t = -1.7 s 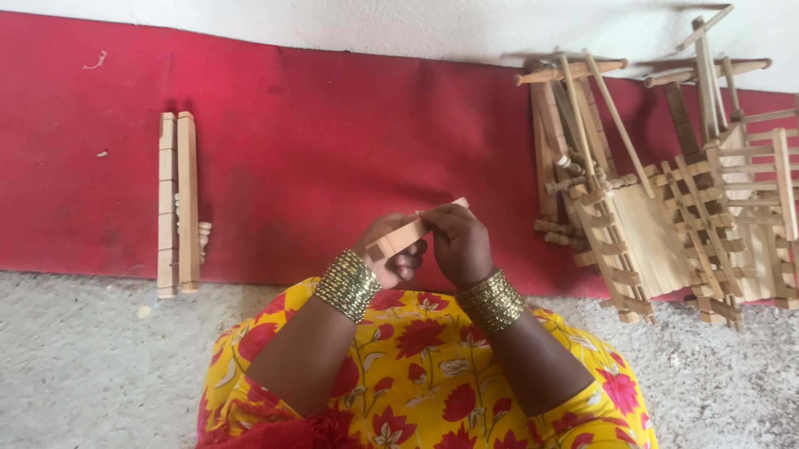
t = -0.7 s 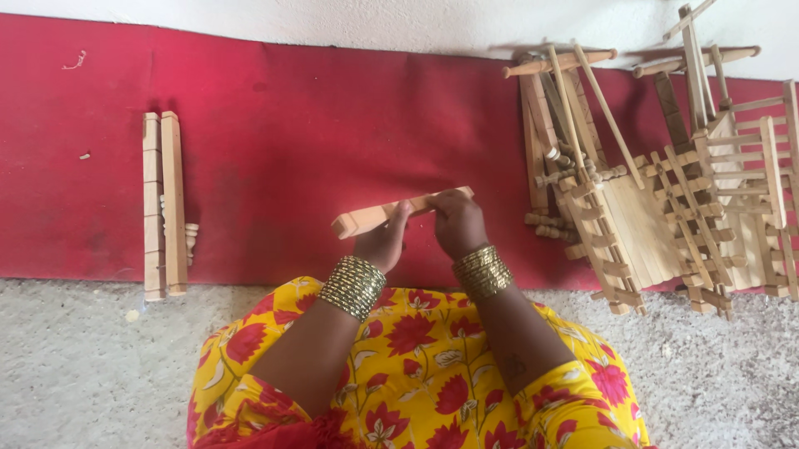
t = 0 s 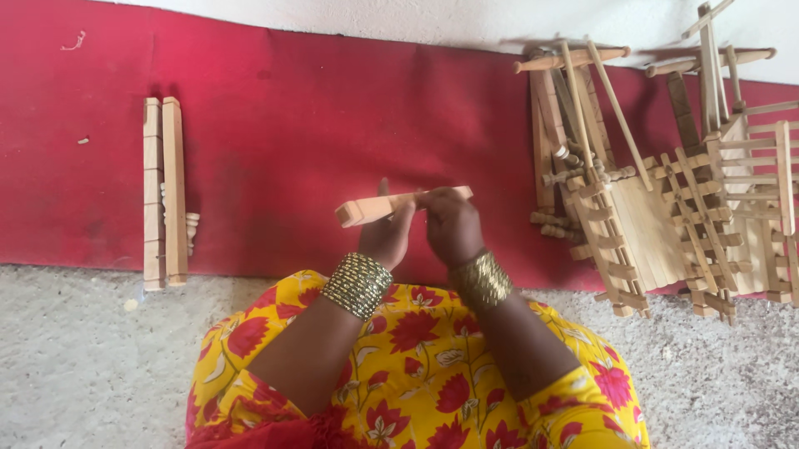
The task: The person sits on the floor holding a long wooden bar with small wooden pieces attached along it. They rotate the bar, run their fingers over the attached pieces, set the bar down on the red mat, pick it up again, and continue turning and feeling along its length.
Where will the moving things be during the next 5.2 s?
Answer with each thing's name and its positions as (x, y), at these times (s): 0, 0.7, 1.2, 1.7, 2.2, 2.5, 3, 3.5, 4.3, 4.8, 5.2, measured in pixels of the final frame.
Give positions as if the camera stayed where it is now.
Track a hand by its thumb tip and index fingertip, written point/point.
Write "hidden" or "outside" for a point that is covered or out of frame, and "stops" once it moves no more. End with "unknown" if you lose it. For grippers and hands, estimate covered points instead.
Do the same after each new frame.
long grooved wooden bar: (399, 203) (387, 200) (390, 197) (406, 197) (404, 195) (384, 200) (388, 199) (395, 198) (351, 159) (293, 157) (298, 134)
left hand: (408, 204)/(398, 187) (400, 198)/(398, 192) (404, 199)/(405, 194) (414, 199)/(413, 190) (412, 198)/(412, 187) (413, 201)/(409, 182) (410, 207)/(409, 188) (409, 209)/(409, 183) (368, 165)/(368, 158) (318, 161)/(345, 168) (326, 169)/(355, 163)
right hand: (432, 204)/(423, 199) (423, 206)/(414, 200) (438, 197)/(430, 193) (455, 188)/(451, 187) (461, 191)/(454, 185) (428, 197)/(422, 191) (438, 201)/(429, 191) (453, 199)/(450, 188) (444, 197)/(447, 187) (395, 231)/(405, 222) (385, 224)/(396, 216)

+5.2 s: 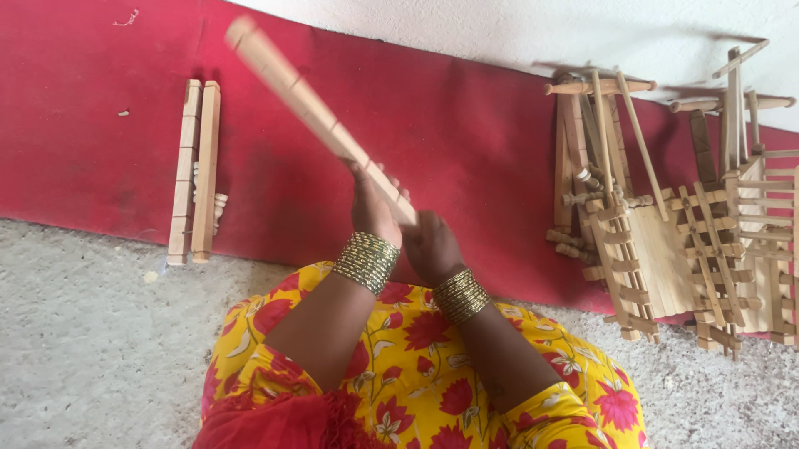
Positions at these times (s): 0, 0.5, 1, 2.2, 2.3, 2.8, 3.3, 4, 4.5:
long grooved wooden bar: (331, 131) (374, 138) (411, 150) (429, 189) (435, 193) (427, 207) (421, 229) (407, 212) (409, 208)
left hand: (354, 167)/(380, 165) (374, 161)/(400, 165) (401, 169)/(423, 175) (415, 196)/(430, 193) (420, 200)/(436, 199) (417, 201)/(433, 216) (424, 216)/(430, 225) (383, 191)/(418, 205) (427, 199)/(423, 202)
right hand: (403, 227)/(415, 221) (445, 209)/(434, 201) (429, 218)/(425, 208) (448, 224)/(434, 213) (451, 219)/(438, 206) (452, 224)/(435, 204) (435, 235)/(426, 211) (439, 212)/(442, 193) (423, 229)/(425, 199)

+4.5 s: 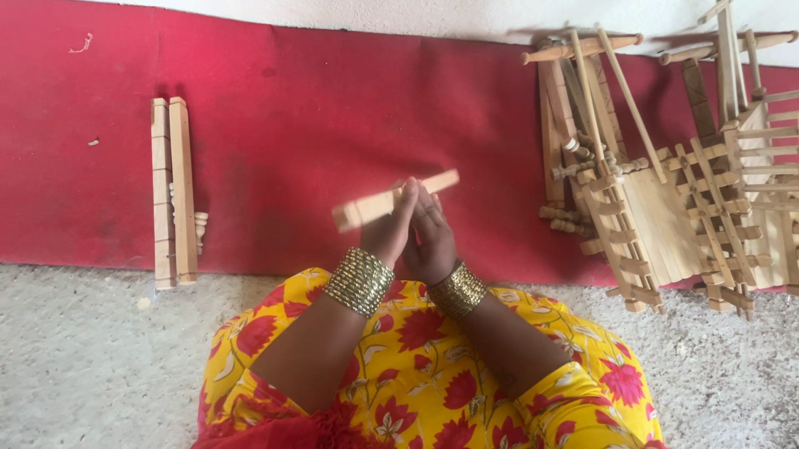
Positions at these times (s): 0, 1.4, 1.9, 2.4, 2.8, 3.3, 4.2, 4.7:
long grooved wooden bar: (395, 200) (374, 188) (381, 190) (377, 183) (375, 186) (382, 188) (369, 186) (370, 185)
left hand: (411, 189)/(410, 191) (383, 172)/(397, 193) (399, 182)/(398, 186) (387, 177)/(389, 184) (386, 179)/(387, 185) (397, 197)/(401, 183) (297, 173)/(326, 162) (273, 163)/(319, 161)
right hand: (411, 220)/(409, 189) (398, 229)/(405, 182) (406, 219)/(422, 179) (437, 223)/(451, 185) (441, 224)/(447, 180) (438, 204)/(443, 175) (412, 224)/(415, 183) (417, 226)/(415, 187)

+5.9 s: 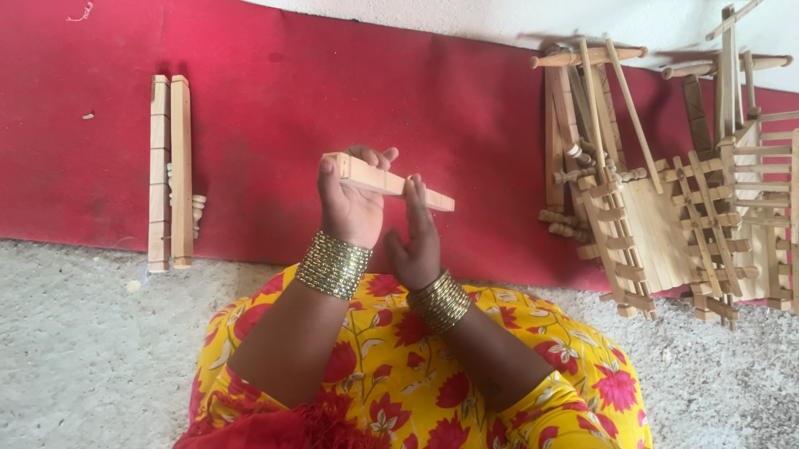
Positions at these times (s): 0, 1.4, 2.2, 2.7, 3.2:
long grooved wooden bar: (387, 183) (414, 194) (396, 186) (390, 184) (386, 184)
left hand: (320, 158)/(355, 161) (369, 181)/(413, 140) (403, 175)/(408, 159) (386, 168)/(395, 156) (384, 169)/(392, 157)
right hand: (396, 230)/(409, 177) (389, 253)/(392, 177) (427, 225)/(440, 191) (420, 224)/(444, 189) (422, 198)/(425, 186)

